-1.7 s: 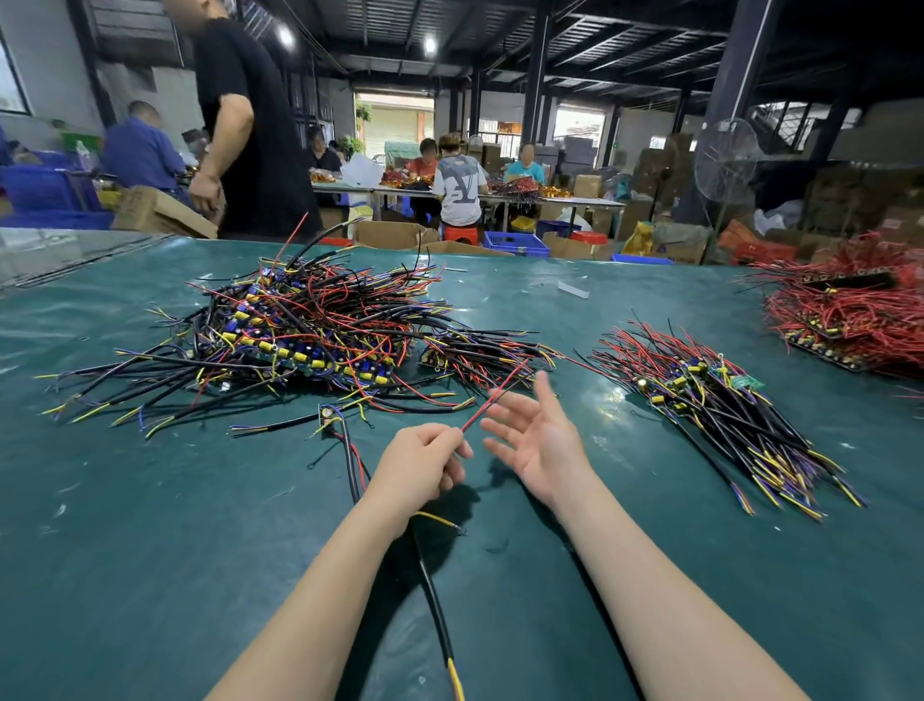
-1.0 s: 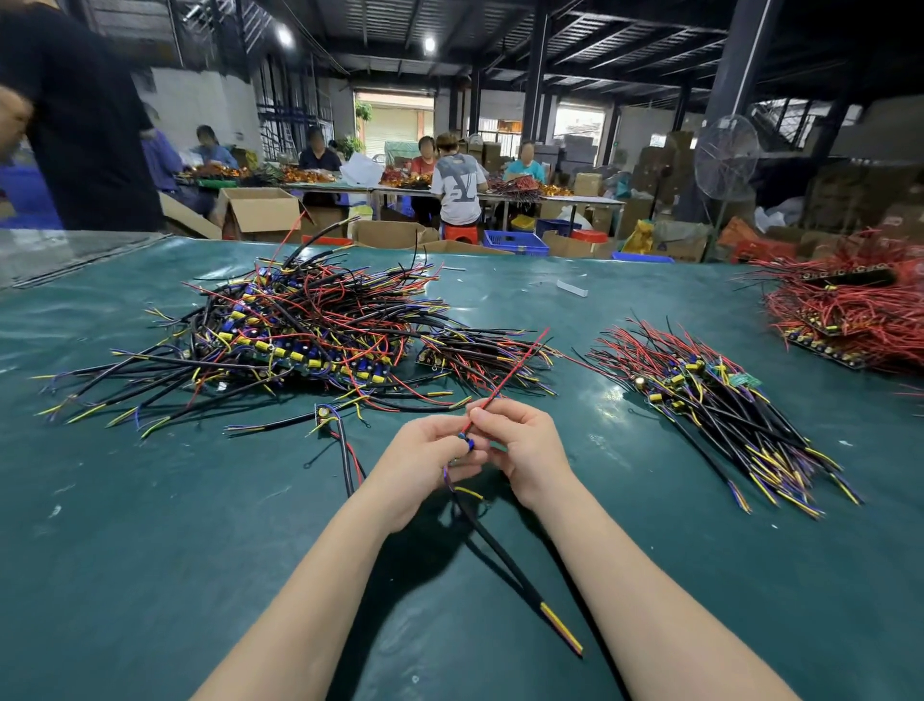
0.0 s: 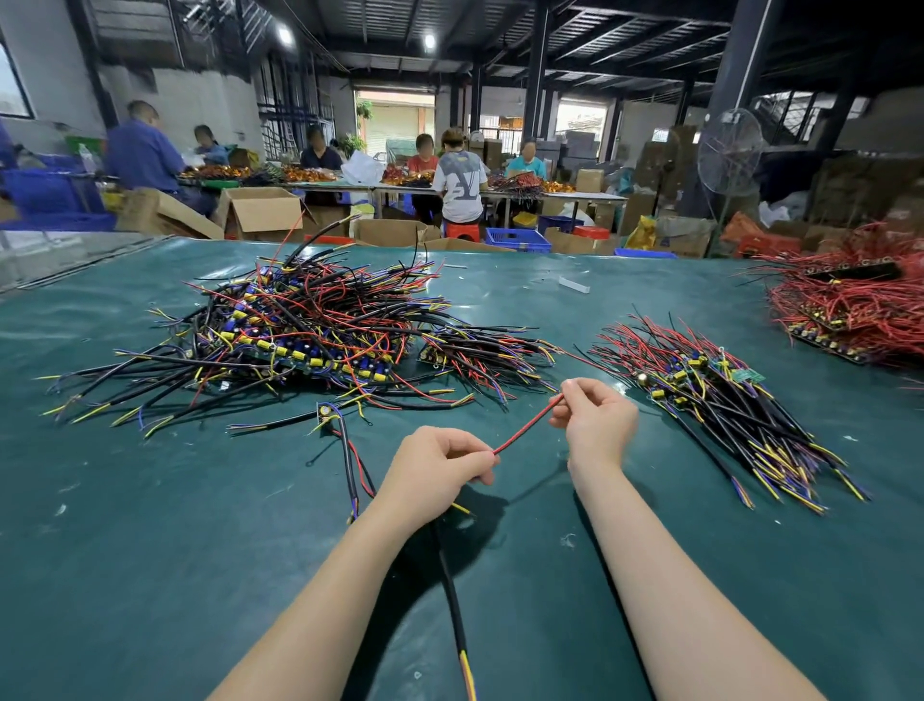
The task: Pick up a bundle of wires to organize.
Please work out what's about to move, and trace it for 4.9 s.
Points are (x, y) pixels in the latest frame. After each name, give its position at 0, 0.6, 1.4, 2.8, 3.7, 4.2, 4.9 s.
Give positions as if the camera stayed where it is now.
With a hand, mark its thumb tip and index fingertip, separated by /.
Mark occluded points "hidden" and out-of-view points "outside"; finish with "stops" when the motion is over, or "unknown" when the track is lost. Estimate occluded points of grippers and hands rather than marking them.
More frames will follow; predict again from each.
small circuit board with red and black wires: (455, 474) (425, 432) (409, 419) (390, 395) (390, 401) (381, 405) (343, 404)
left hand: (490, 455)/(499, 468) (428, 397)/(428, 404) (414, 385)/(408, 397) (402, 388)/(390, 386) (410, 401)/(401, 385) (386, 377)/(384, 391) (352, 375)/(343, 383)
right hand: (567, 383)/(561, 385) (410, 460)/(436, 483) (422, 444)/(413, 443) (436, 425)/(404, 399) (417, 457)/(418, 450) (412, 436)/(405, 444) (397, 455)/(379, 455)

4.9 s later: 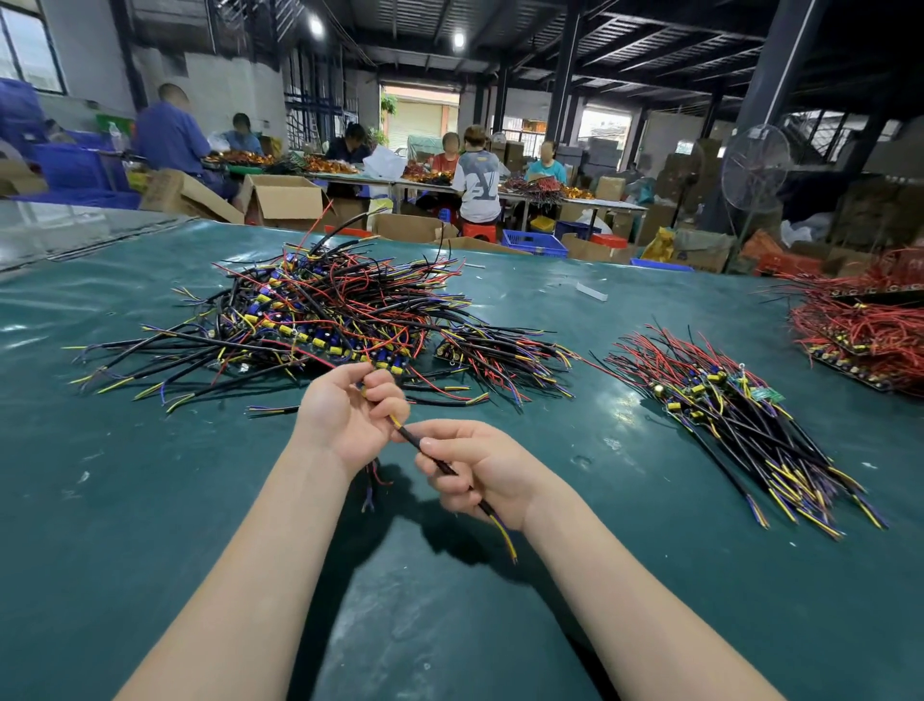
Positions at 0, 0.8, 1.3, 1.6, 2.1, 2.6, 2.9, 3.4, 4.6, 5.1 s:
small circuit board with red and black wires: (364, 393) (315, 384) (299, 380) (274, 381) (271, 381) (269, 383) (277, 384) (263, 388) (446, 449) (483, 442)
left hand: (374, 365)/(366, 372) (321, 356)/(313, 365) (297, 350)/(295, 363) (268, 351)/(269, 363) (268, 350)/(267, 364) (265, 353)/(266, 365) (272, 354)/(271, 366) (260, 360)/(261, 373) (474, 432)/(486, 428) (475, 473)/(477, 447)
right hand: (414, 447)/(397, 445) (430, 455)/(421, 472) (437, 430)/(460, 463) (429, 456)/(423, 471) (435, 449)/(467, 471) (411, 471)/(392, 494) (427, 468)/(423, 478) (415, 461)/(426, 468) (462, 410)/(453, 411) (492, 398)/(482, 416)

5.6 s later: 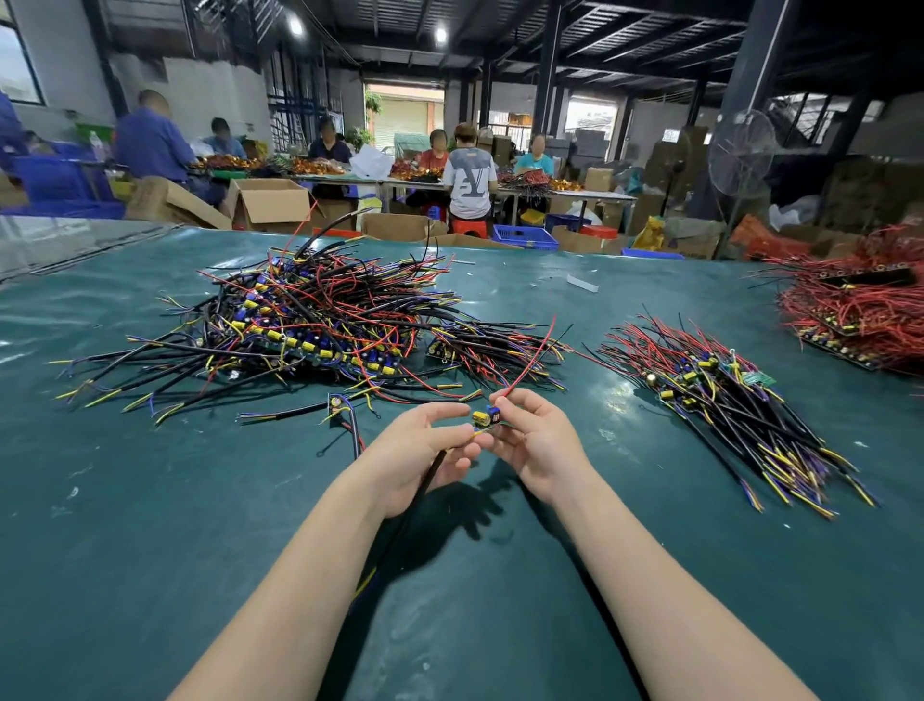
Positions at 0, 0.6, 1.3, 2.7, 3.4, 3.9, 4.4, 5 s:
small circuit board with red and black wires: (487, 416) (486, 417) (507, 438) (477, 399) (487, 388) (486, 386) (479, 378) (495, 383)
left hand: (474, 428)/(476, 407) (473, 427)/(484, 441) (491, 456)/(497, 476) (470, 415)/(474, 424) (477, 423)/(482, 421) (483, 431)/(489, 434) (471, 415)/(477, 399) (471, 413)/(479, 406)
right hand: (489, 399)/(491, 400) (496, 397)/(494, 399) (529, 405)/(537, 401) (468, 397)/(485, 423) (480, 392)/(489, 385) (478, 397)/(487, 383) (485, 398)/(493, 392) (485, 401)/(500, 398)

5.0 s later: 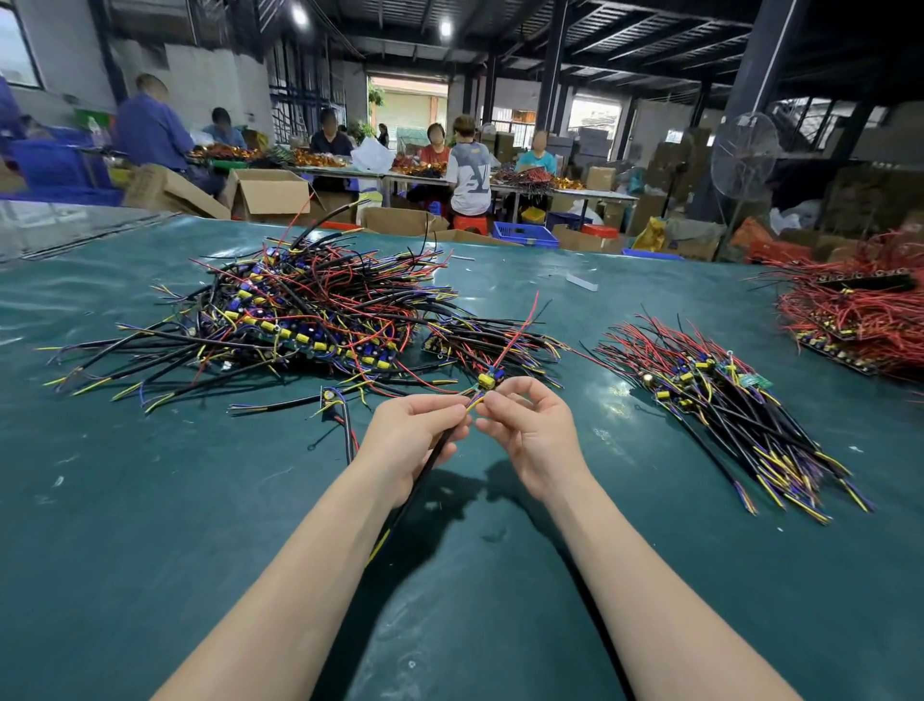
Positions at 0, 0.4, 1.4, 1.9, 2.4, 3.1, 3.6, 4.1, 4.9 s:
small circuit board with red and black wires: (489, 379) (491, 387) (576, 372) (580, 380) (587, 389) (575, 389) (579, 389) (577, 372) (570, 376)
left hand: (465, 408)/(473, 401) (472, 421)/(485, 413) (494, 437)/(496, 471) (496, 455)/(504, 480) (499, 459)/(491, 495) (526, 456)/(517, 501) (518, 507)/(525, 533) (513, 435)/(528, 458) (528, 480)/(524, 489)
right hand: (479, 397)/(495, 394) (477, 394)/(487, 391) (566, 370)/(570, 368) (568, 377)/(571, 377) (573, 384)/(576, 387) (564, 386)/(566, 388) (577, 382)/(578, 382) (566, 373)/(567, 366) (562, 374)/(563, 373)

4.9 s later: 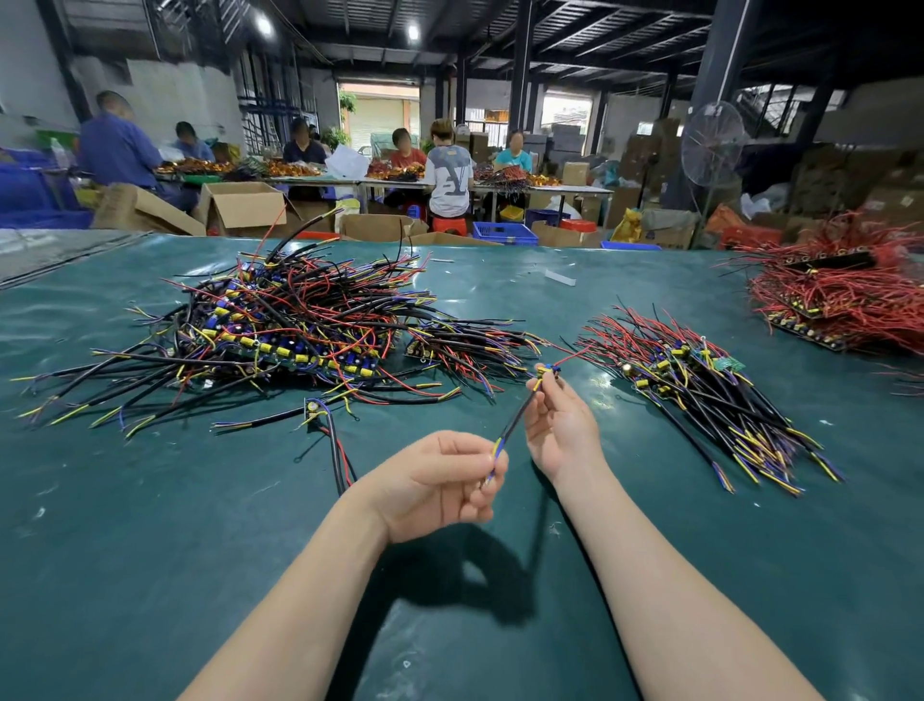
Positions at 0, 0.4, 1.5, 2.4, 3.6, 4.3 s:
small circuit board with red and black wires: (546, 371) (496, 373) (401, 405) (407, 419) (401, 433) (633, 298)
left hand: (505, 476)/(504, 486) (494, 435)/(484, 464) (385, 380)/(386, 402) (361, 384)/(364, 400) (263, 384)/(272, 392) (274, 393)/(298, 402)
right hand: (541, 370)/(542, 369) (500, 375)/(479, 363) (445, 424)/(422, 403) (406, 425)/(407, 414) (404, 437)/(401, 428) (639, 302)/(649, 301)

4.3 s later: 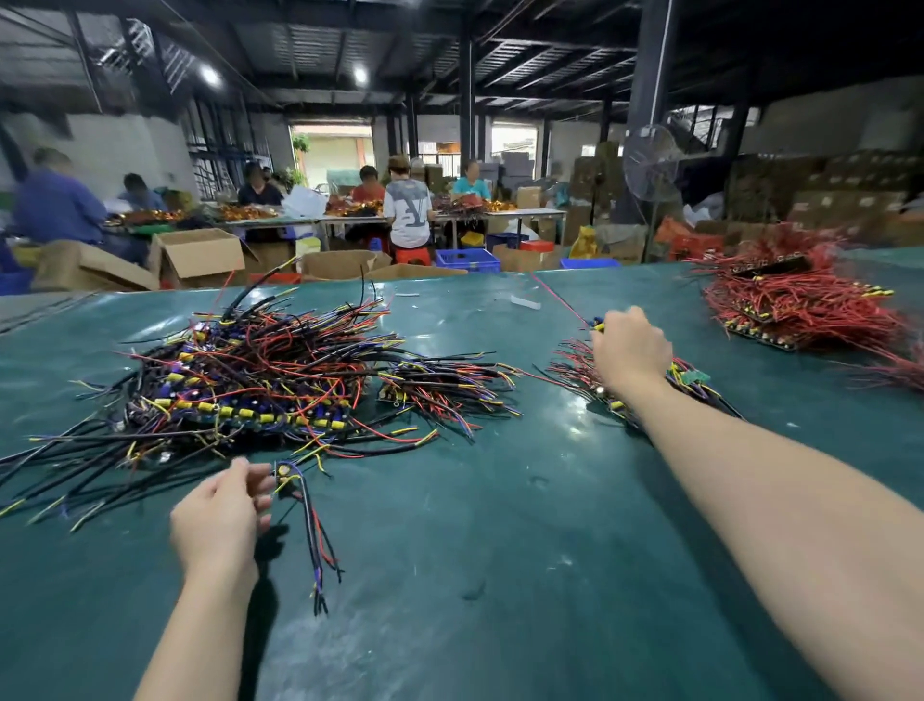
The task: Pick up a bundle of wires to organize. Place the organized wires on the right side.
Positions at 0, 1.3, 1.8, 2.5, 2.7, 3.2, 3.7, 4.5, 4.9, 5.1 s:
small circuit board with red and black wires: (598, 327) (632, 383) stops
small circuit board with red and black wires: (286, 473) (414, 463) (409, 482) (389, 488) (398, 481) (421, 477) (415, 494) (415, 508) (415, 507) (408, 505)
left hand: (237, 463)/(264, 470) (420, 474)/(421, 451) (406, 469)/(417, 477) (390, 459)/(385, 459) (404, 461)/(397, 461) (427, 487)/(426, 480) (423, 473)/(418, 481) (425, 472)/(441, 486) (424, 484)/(447, 482) (412, 489)/(437, 470)
right hand: (604, 327)/(613, 325) (419, 462)/(416, 454) (403, 485)/(397, 469) (374, 529)/(371, 526) (400, 476)/(403, 476) (426, 459)/(423, 455) (430, 453)/(431, 448) (440, 450)/(471, 432) (442, 455)/(451, 451) (439, 451)/(446, 449)

